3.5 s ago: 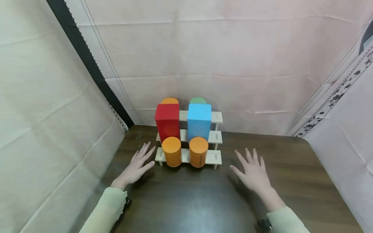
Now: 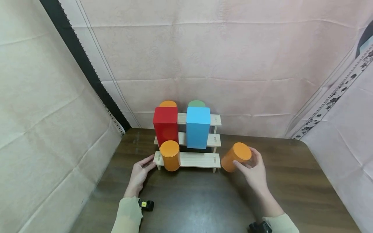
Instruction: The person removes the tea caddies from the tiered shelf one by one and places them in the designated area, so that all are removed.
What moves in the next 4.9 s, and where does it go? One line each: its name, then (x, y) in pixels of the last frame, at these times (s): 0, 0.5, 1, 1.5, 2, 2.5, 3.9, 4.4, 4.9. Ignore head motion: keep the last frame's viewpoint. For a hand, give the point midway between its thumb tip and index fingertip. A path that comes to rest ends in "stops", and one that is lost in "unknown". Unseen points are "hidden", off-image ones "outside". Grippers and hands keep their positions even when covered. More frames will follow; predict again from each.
orange cylindrical tea caddy: (237, 157) (244, 155) (241, 146) (233, 138) stops
right hand: (240, 154) (247, 151) (242, 142) (235, 134) (234, 134) (233, 133) (236, 133) (238, 135) (235, 142)

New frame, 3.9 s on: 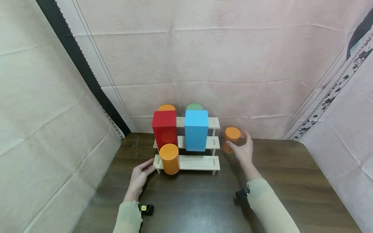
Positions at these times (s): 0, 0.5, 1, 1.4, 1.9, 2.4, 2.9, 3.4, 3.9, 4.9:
right hand: (234, 135) (236, 137) (233, 144) (223, 148) (209, 154) (196, 157) (181, 158) (172, 158) (171, 157) (169, 157)

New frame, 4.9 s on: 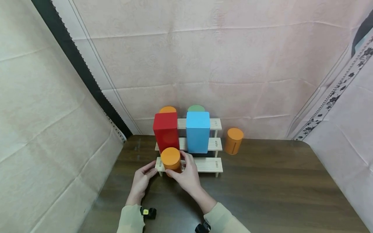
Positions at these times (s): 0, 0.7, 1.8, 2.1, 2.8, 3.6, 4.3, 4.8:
orange cylindrical tea caddy: (171, 161) (171, 161) (180, 164) (191, 165) (217, 166) (245, 165) (256, 155) (256, 148)
right hand: (171, 160) (171, 160) (179, 163) (190, 164) (218, 166) (246, 165) (258, 152) (259, 146)

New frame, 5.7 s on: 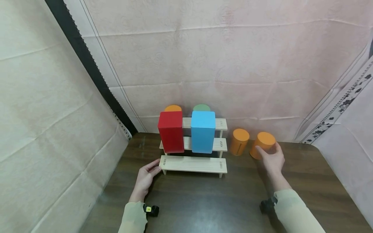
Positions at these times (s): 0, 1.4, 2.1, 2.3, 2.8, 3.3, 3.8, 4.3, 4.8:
right hand: (264, 142) (262, 143) (262, 143) (262, 144) (264, 146) (272, 145) (273, 146) (269, 146) (261, 145)

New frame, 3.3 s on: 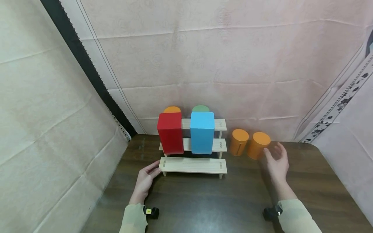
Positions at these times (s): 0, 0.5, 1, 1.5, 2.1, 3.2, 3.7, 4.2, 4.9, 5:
right hand: (272, 145) (272, 146) (268, 146) (261, 145) (244, 143) (207, 137) (206, 132) (200, 131) (202, 133) (202, 133)

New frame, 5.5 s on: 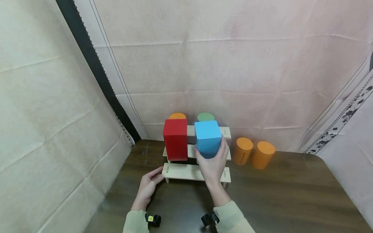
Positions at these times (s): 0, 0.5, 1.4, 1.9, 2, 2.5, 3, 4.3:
blue rectangular tea caddy: (207, 139) (207, 140) (230, 146) (262, 148) (267, 148) (303, 154) (313, 157) hidden
right hand: (207, 141) (208, 143) (233, 150) (267, 154) (274, 155) (312, 161) (321, 163) unknown

